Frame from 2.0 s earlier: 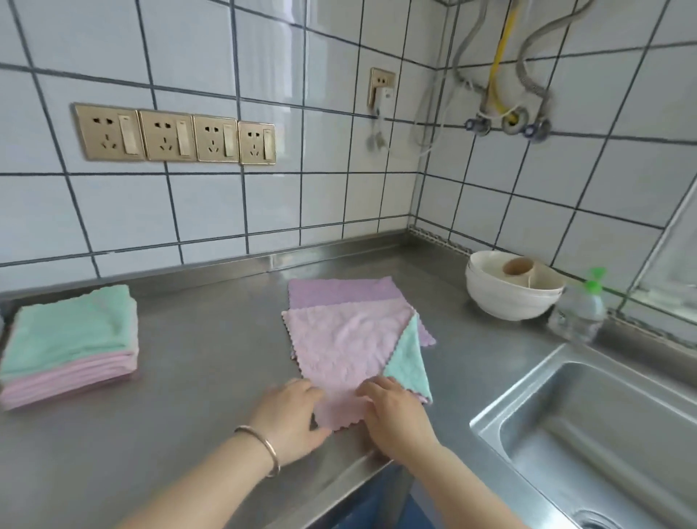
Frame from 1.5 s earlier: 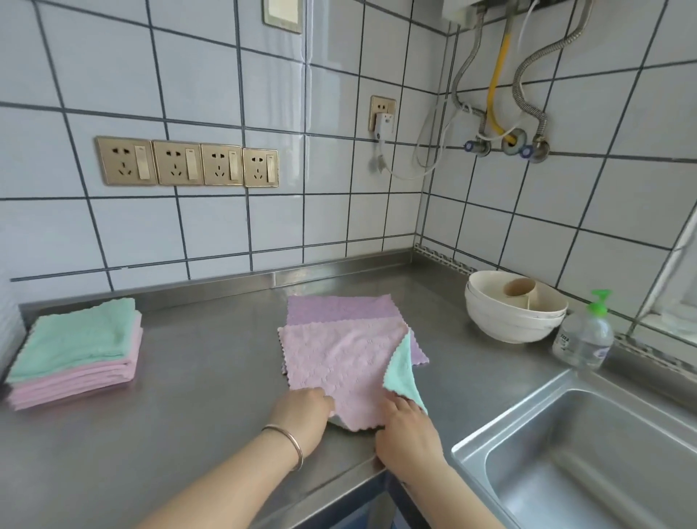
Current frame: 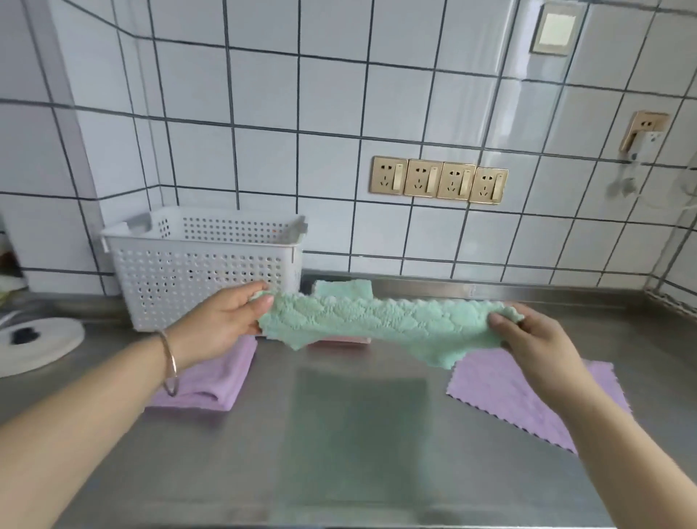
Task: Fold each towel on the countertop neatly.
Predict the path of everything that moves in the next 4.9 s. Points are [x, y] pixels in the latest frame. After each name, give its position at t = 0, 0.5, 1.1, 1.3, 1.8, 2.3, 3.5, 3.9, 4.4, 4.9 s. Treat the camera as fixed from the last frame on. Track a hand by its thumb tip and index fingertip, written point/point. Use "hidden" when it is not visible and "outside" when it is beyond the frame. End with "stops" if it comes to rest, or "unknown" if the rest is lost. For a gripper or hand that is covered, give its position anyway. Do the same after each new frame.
green and pink towel: [387, 325] [361, 464] [362, 425] [362, 426] [373, 426] [362, 424] [314, 420] [315, 417] [320, 421] [220, 326]
left hand: [278, 298]/[284, 285] [258, 461]/[234, 473] [281, 373]/[270, 383] [283, 377]/[269, 383] [363, 398]/[356, 360] [391, 450]/[384, 404] [289, 390]/[278, 380] [285, 404]/[264, 403] [286, 412]/[270, 411] [186, 311]/[176, 296]
right hand: [486, 316]/[477, 323] [473, 485]/[488, 509] [438, 394]/[438, 406] [439, 394]/[438, 402] [436, 410]/[456, 389] [438, 450]/[460, 457] [358, 445]/[334, 394] [351, 425]/[350, 413] [359, 431]/[362, 442] [248, 330]/[256, 335]

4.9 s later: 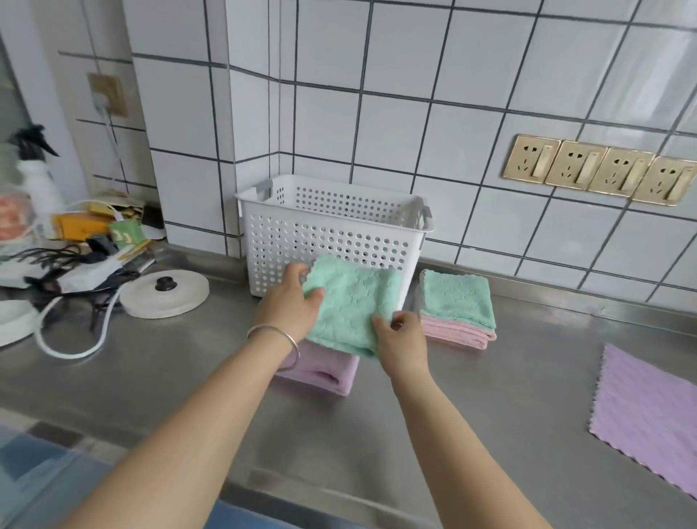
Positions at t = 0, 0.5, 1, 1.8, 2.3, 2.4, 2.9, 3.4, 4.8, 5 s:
green and pink towel: [351, 305] [318, 335] [309, 334] stops
purple and grey towel: [651, 417] [651, 417] [651, 417] outside [615, 452] [570, 455] [522, 494] [507, 476] [519, 464] [522, 469]
left hand: [318, 285]/[307, 268] [286, 326]/[288, 310] [372, 314]/[371, 293] [589, 457]/[628, 450] [474, 489]/[531, 487] [443, 490]/[498, 483] [383, 494]/[413, 516] [398, 411]/[389, 431] [541, 486]/[523, 432] [573, 525]/[534, 439]
right hand: [377, 315]/[383, 321] [344, 344]/[358, 333] [486, 397]/[489, 377] [694, 482]/outside outside/[637, 526] outside outside [618, 474]/[635, 502] [639, 523]/outside [618, 519]/outside

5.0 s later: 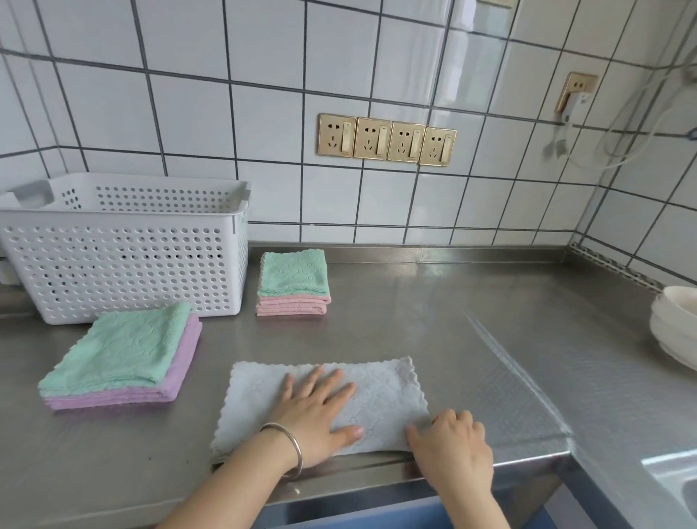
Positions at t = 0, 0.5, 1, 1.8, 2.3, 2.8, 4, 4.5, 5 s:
purple and grey towel: [343, 406] [341, 427] [306, 388] [272, 412] [273, 407] [275, 411] [286, 416] [138, 308] [128, 336]
left hand: [369, 434]/[358, 377] [360, 373]/[367, 375] [305, 345]/[302, 362] [245, 393]/[233, 392] [286, 408]/[278, 374] [290, 416]/[271, 371] [253, 411]/[232, 436] [107, 303]/[101, 315] [104, 330]/[90, 342]
right hand: [414, 415]/[437, 416] [381, 424]/[387, 414] [327, 433]/[310, 384] [338, 431]/[319, 376] [286, 399]/[281, 368] [289, 400]/[291, 364] [315, 405]/[319, 424] [176, 306]/[184, 314] [178, 331]/[190, 338]

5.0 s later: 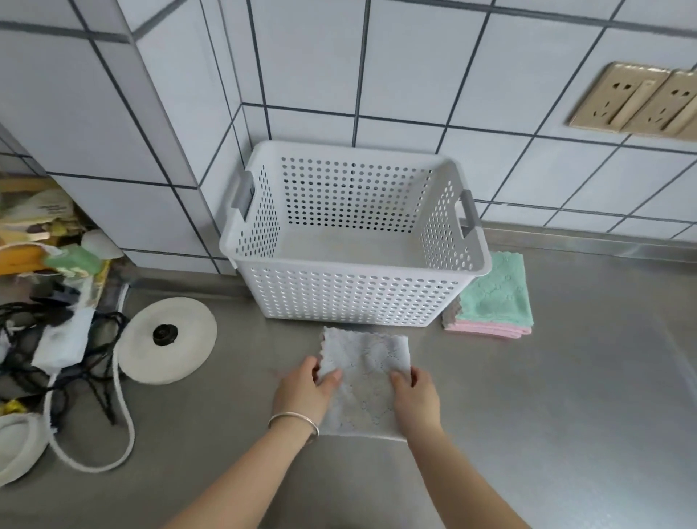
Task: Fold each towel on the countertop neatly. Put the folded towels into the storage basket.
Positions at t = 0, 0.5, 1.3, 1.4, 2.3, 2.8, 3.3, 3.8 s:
purple and grey towel: [364, 382] [368, 379] [385, 379] [388, 354] [323, 234] stops
left hand: [339, 367]/[325, 370] [345, 368]/[318, 359] [362, 351]/[356, 351] [361, 320]/[356, 316] [305, 225]/[295, 229] [297, 233]/[290, 225] [305, 271]/[314, 227] [314, 272]/[316, 230]
right hand: [397, 370]/[400, 368] [400, 369]/[413, 371] [422, 342]/[407, 349] [434, 318]/[412, 313] [343, 226]/[349, 249] [337, 220]/[349, 241] [343, 226]/[343, 228] [332, 268]/[333, 226]

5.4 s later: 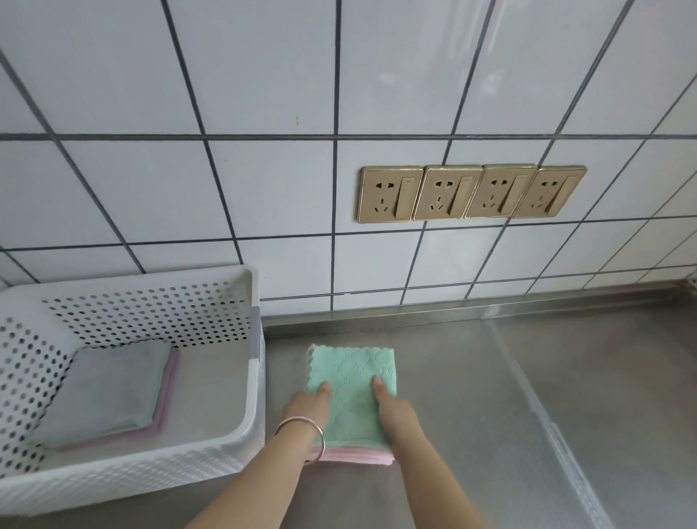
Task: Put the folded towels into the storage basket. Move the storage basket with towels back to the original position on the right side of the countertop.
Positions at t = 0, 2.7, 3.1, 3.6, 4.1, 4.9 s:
stack of folded green and pink towels: [351, 400] [208, 375] [212, 380] stops
white perforated storage basket: [131, 387] [131, 387] [131, 387] [131, 387] [124, 397] [149, 409]
left hand: [323, 382]/[306, 403] [159, 368]/[158, 371] [186, 404]/[187, 347] [156, 346]/[160, 310] outside outside
right hand: [373, 377]/[376, 407] [236, 375]/[246, 379] [204, 403]/[212, 344] [184, 347]/[198, 329] [249, 330]/[263, 304] [277, 329]/[283, 325]

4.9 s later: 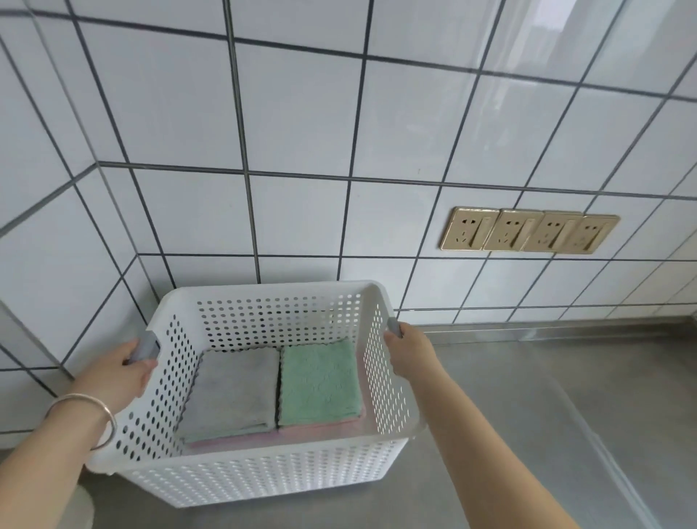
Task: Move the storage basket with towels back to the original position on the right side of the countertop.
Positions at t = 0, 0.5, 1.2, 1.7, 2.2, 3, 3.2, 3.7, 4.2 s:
white perforated storage basket: [272, 393] outside hidden hidden hidden hidden hidden hidden hidden
left hand: [145, 368]/[144, 377] [150, 411]/[174, 382] unknown
right hand: [387, 329]/[384, 327] outside unknown

